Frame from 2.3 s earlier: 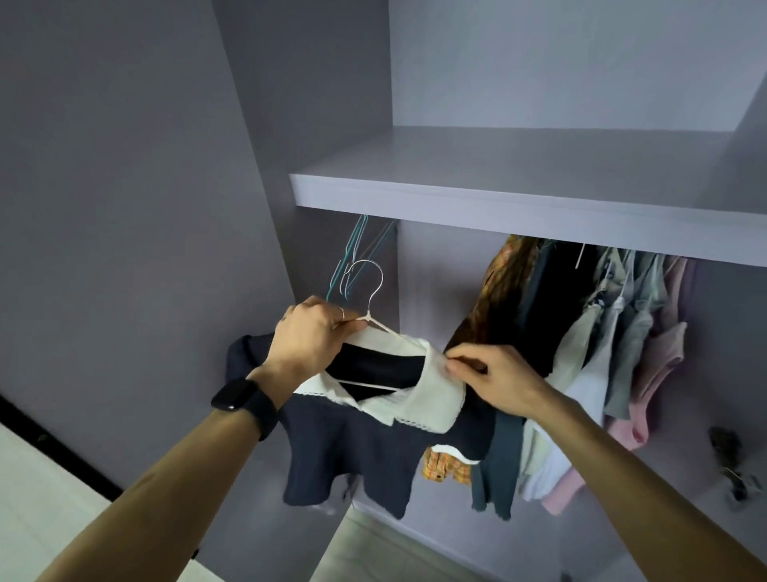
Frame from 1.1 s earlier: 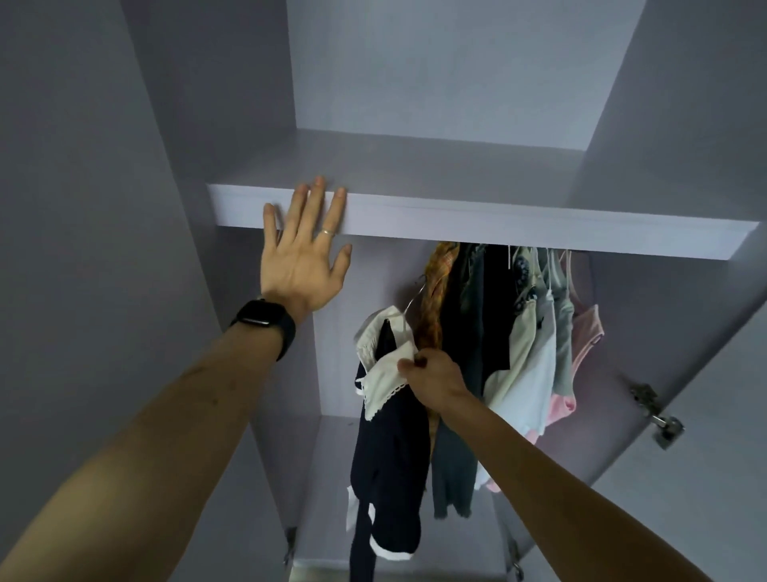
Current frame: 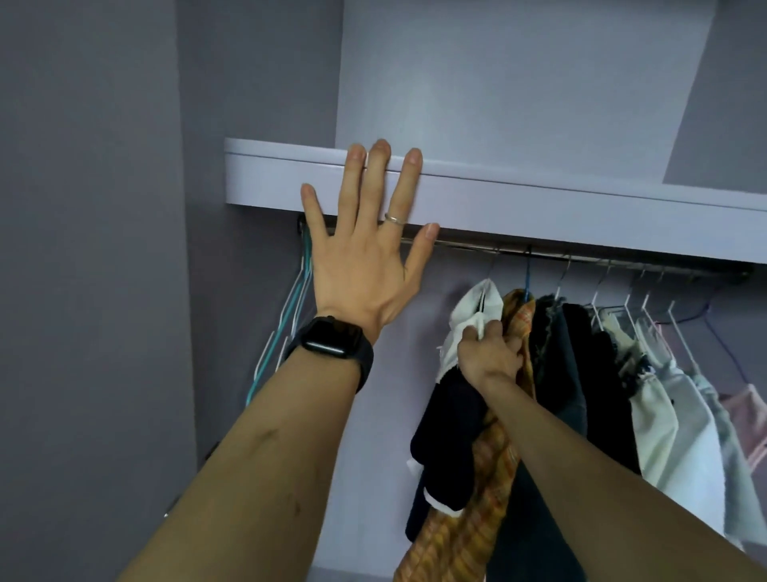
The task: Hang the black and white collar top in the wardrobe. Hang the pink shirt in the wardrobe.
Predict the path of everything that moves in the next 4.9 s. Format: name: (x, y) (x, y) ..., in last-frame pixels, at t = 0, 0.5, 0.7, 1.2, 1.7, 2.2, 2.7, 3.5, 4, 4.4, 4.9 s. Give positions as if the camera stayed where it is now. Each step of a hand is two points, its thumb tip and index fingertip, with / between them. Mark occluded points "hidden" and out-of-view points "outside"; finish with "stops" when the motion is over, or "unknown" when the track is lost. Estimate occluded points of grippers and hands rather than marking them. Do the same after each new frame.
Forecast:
black top with white collar on a hanger: (453, 414) (482, 417) (473, 412) (510, 369) stops
left hand: (425, 221)/(404, 155) (421, 223)/(398, 158) (420, 228)/(395, 161) (613, 457)/(565, 349) outside unknown
right hand: (474, 328)/(487, 327) (493, 332)/(501, 327) (486, 340)/(508, 337) outside/(759, 513) unknown

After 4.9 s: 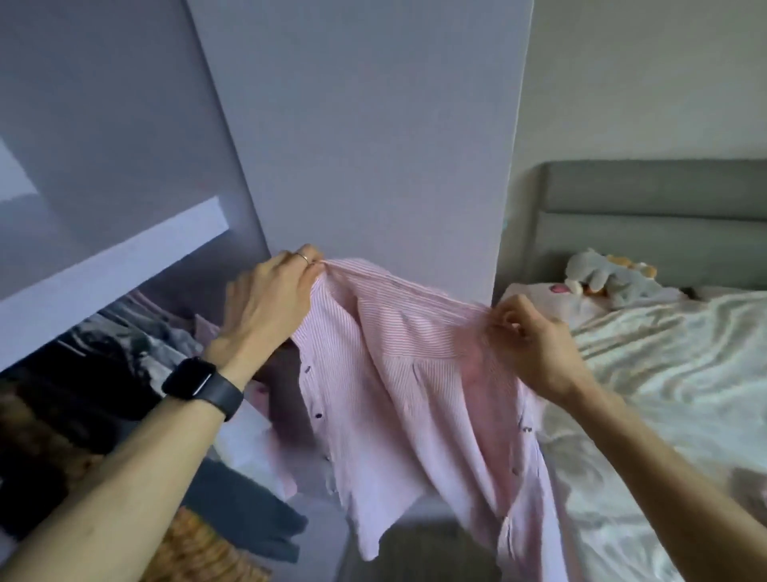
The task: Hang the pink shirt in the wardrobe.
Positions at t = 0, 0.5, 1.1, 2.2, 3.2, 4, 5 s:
pink striped shirt: (419, 402) (304, 506) outside outside outside outside outside
left hand: (322, 262)/(318, 261) (153, 502)/(129, 526) outside outside unknown
right hand: (490, 333)/(493, 322) (364, 395)/(368, 396) (220, 516)/(214, 520) outside outside outside (214, 547)/(280, 523)

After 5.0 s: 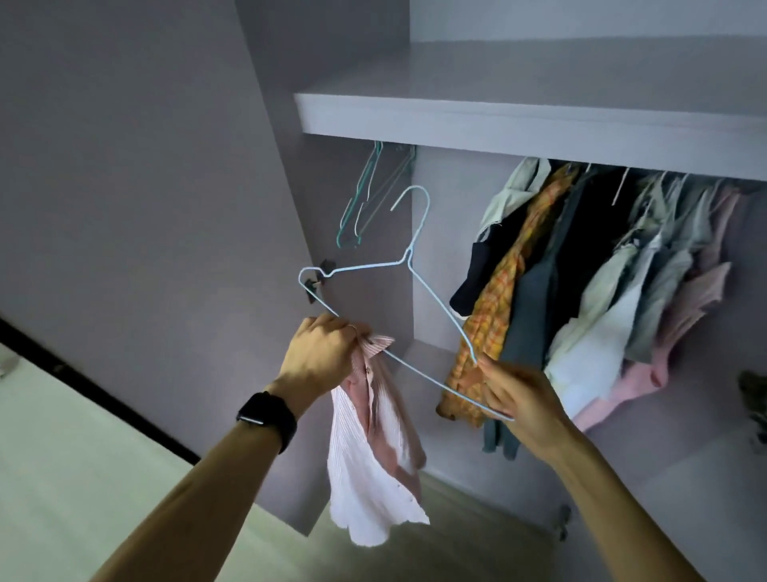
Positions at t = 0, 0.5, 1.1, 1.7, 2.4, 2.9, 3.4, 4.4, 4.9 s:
pink striped shirt: (374, 444) (385, 462) (362, 400) (410, 387) (388, 383) (398, 375) (390, 381) (386, 346) (369, 319)
light blue wire hanger: (401, 306) (426, 336) (415, 327) (473, 288) (549, 339) (451, 356) (433, 346) (465, 240) (392, 155)
left hand: (343, 359)/(360, 340) (351, 359)/(373, 359) (390, 329)/(397, 305) (359, 282)/(366, 271) (383, 274)/(378, 275) (427, 273)/(427, 277) (407, 278)/(412, 280) (442, 215)/(430, 204) (363, 128)/(358, 120)
right hand: (474, 359)/(489, 408) (433, 306)/(441, 307) (388, 332)/(401, 326) (474, 285)/(469, 276) (548, 322)/(533, 337) (443, 340)/(436, 369) (429, 326)/(420, 348) (522, 227)/(542, 223) (468, 274)/(475, 293)

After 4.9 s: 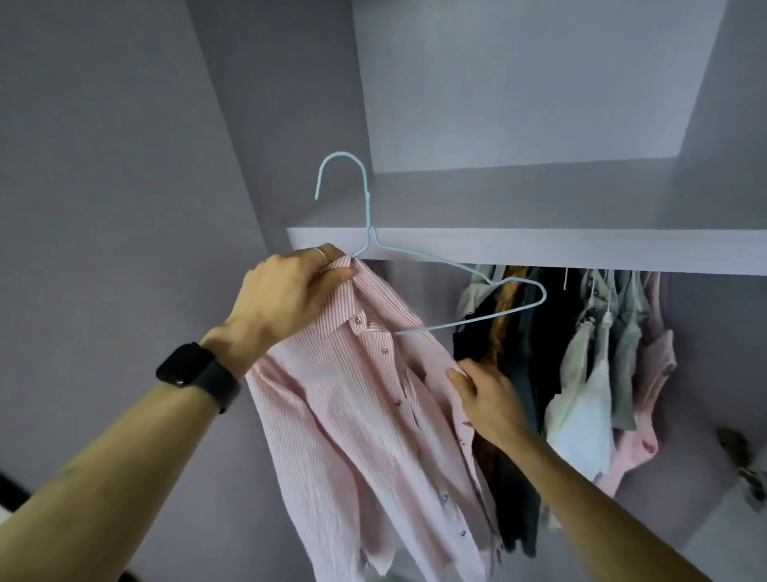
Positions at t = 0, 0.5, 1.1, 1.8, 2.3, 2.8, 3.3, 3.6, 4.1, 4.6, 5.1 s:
pink striped shirt: (372, 426) (375, 428) (393, 415) (359, 432) (343, 457) (369, 458) (386, 444) (403, 425) (445, 429) (430, 444) (414, 446)
light blue wire hanger: (378, 282) (347, 312) (385, 301) (368, 331) (327, 338) (368, 351) (381, 332) (378, 316) (413, 325) (422, 337) (414, 347)
left hand: (353, 266)/(346, 257) (318, 300)/(310, 290) (361, 304)/(360, 299) (320, 310)/(315, 301) (330, 303)/(334, 306) (376, 325)/(364, 329) (394, 304)/(386, 306) (386, 283)/(382, 292) (424, 296)/(416, 305) (438, 306)/(428, 312) (430, 315)/(412, 324)
right hand: (453, 367)/(463, 383) (448, 266)/(450, 271) (416, 277)/(426, 292) (396, 320)/(403, 314) (355, 327)/(376, 327) (388, 305)/(388, 317) (413, 298)/(426, 324) (496, 353)/(502, 352) (533, 325)/(510, 326) (453, 322)/(455, 322) (447, 350)/(448, 315)

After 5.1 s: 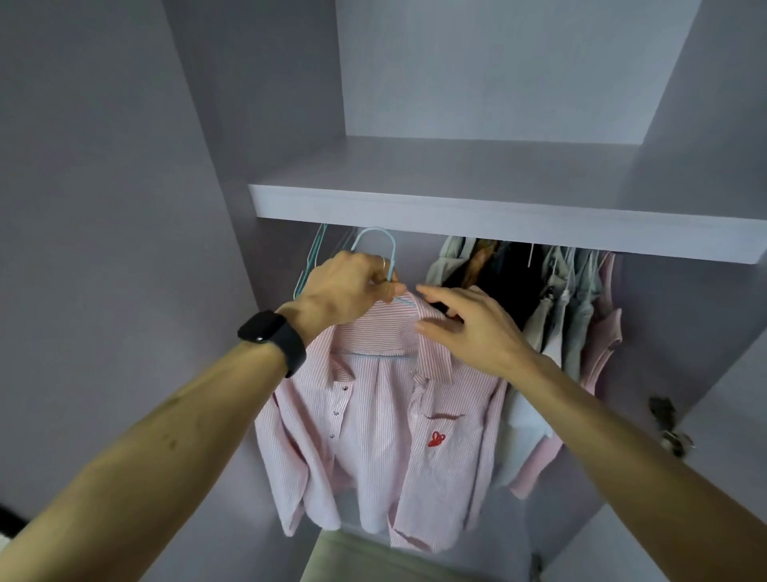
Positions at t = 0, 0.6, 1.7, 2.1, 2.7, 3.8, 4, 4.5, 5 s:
pink striped shirt: (381, 414) (381, 394) (381, 391) (371, 426) (379, 433) (394, 342) (397, 333) (403, 347) (403, 347)
light blue wire hanger: (386, 317) (382, 285) (372, 294) (371, 329) (362, 348) (407, 256) (411, 241) (409, 252) hidden
left hand: (404, 284)/(385, 293) (401, 245)/(388, 252) (384, 261)/(376, 270) (388, 293)/(376, 300) (330, 273)/(327, 229) (348, 237)/(329, 200) (347, 236)/(328, 199) (343, 240)/(324, 200) (394, 379)/(393, 337)
right hand: (419, 321)/(421, 287) (422, 376)/(441, 403) (433, 323)/(440, 295) (416, 340)/(424, 336) (391, 370)/(397, 368) (404, 259)/(411, 257) (408, 247)/(421, 246) (394, 301)/(411, 283) (456, 380)/(455, 364)

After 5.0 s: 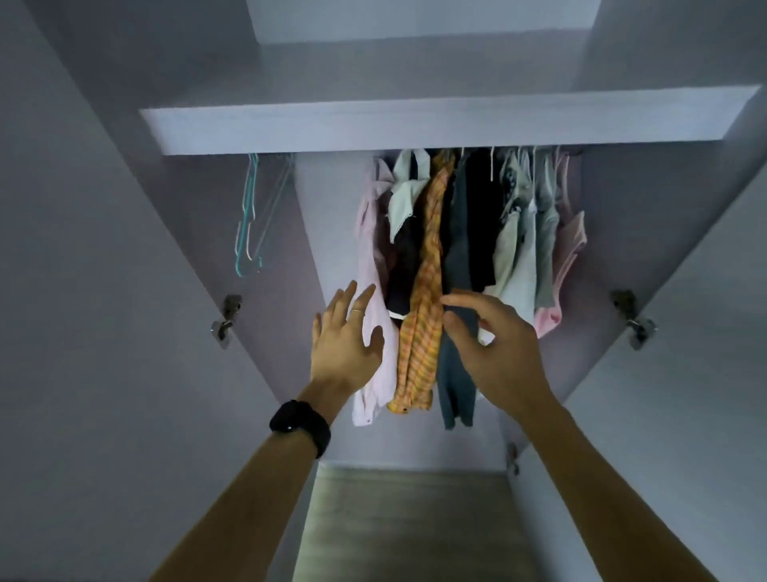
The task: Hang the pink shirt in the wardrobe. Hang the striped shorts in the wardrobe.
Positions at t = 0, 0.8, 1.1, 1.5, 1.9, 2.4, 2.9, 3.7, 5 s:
blue striped shorts: hidden outside outside outside outside outside hidden (536, 525) (302, 406)
left hand: (376, 327)/(368, 282) (634, 569)/(681, 560) outside outside outside outside unknown
right hand: (448, 316)/(444, 300) outside outside unknown

